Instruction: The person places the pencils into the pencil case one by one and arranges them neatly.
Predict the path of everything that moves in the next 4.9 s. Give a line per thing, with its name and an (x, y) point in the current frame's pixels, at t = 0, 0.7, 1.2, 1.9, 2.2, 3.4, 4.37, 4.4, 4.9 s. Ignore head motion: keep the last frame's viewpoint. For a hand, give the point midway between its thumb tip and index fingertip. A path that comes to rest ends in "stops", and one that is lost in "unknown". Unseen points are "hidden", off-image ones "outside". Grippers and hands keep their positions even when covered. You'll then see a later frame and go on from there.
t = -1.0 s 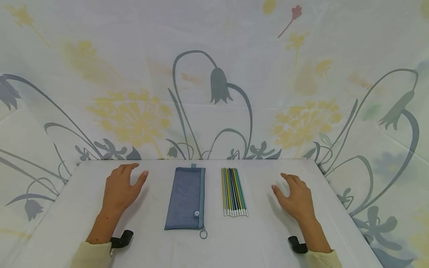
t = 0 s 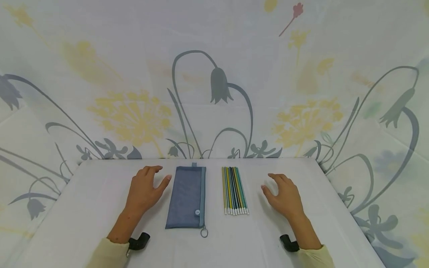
left hand: (168, 172) (184, 173) (192, 175) (201, 175) (203, 176) (205, 181) stops
right hand: (267, 180) (257, 178) (252, 178) (246, 176) (245, 176) (246, 189) stops

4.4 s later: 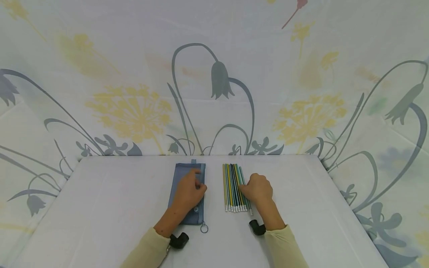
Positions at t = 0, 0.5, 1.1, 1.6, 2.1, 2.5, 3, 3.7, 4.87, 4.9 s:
teal striped pencil: (246, 188) (246, 188) (244, 185) (240, 183) (234, 182) (229, 183) (222, 186) (213, 189) (207, 191) (207, 191)
right hand: (247, 188) (247, 188) (245, 185) (242, 181) (237, 181) (232, 181) (226, 182) (216, 184) (211, 185) (211, 185)

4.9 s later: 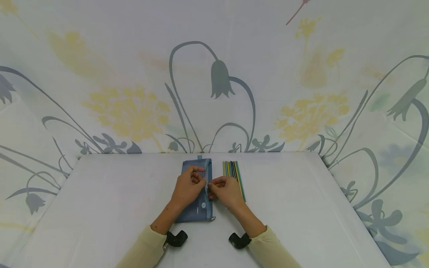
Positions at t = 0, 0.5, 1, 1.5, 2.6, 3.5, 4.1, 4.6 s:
right hand: (211, 183) (216, 182) (227, 176) (237, 174) (245, 184) (246, 186) (241, 184) (237, 183)

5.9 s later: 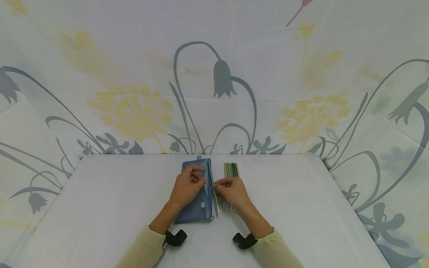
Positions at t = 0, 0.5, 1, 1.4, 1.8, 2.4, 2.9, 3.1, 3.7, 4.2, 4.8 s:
right hand: (216, 184) (213, 184) (213, 184) (213, 183) (220, 180) (231, 176) (240, 175) (242, 175) (243, 180) (245, 185) (245, 187)

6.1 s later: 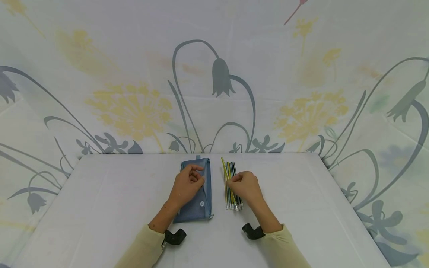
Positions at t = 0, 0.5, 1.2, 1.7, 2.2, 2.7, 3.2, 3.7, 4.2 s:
yellow striped pencil: (230, 183) (219, 186) (212, 188) (210, 189) hidden hidden hidden hidden hidden
right hand: (231, 183) (222, 184) (214, 184) (213, 183) (213, 182) (219, 178) (229, 173) (238, 173) (241, 180)

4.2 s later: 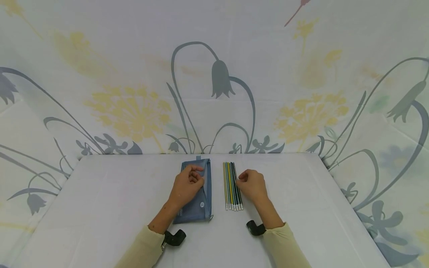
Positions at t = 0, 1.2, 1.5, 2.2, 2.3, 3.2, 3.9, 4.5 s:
black striped pencil: (239, 185) (241, 186) (237, 186) (233, 184) (232, 184) (218, 186) (211, 189) hidden
right hand: (241, 180) (242, 188) (238, 186) (236, 184) (235, 184) (220, 184) (213, 183) (213, 183)

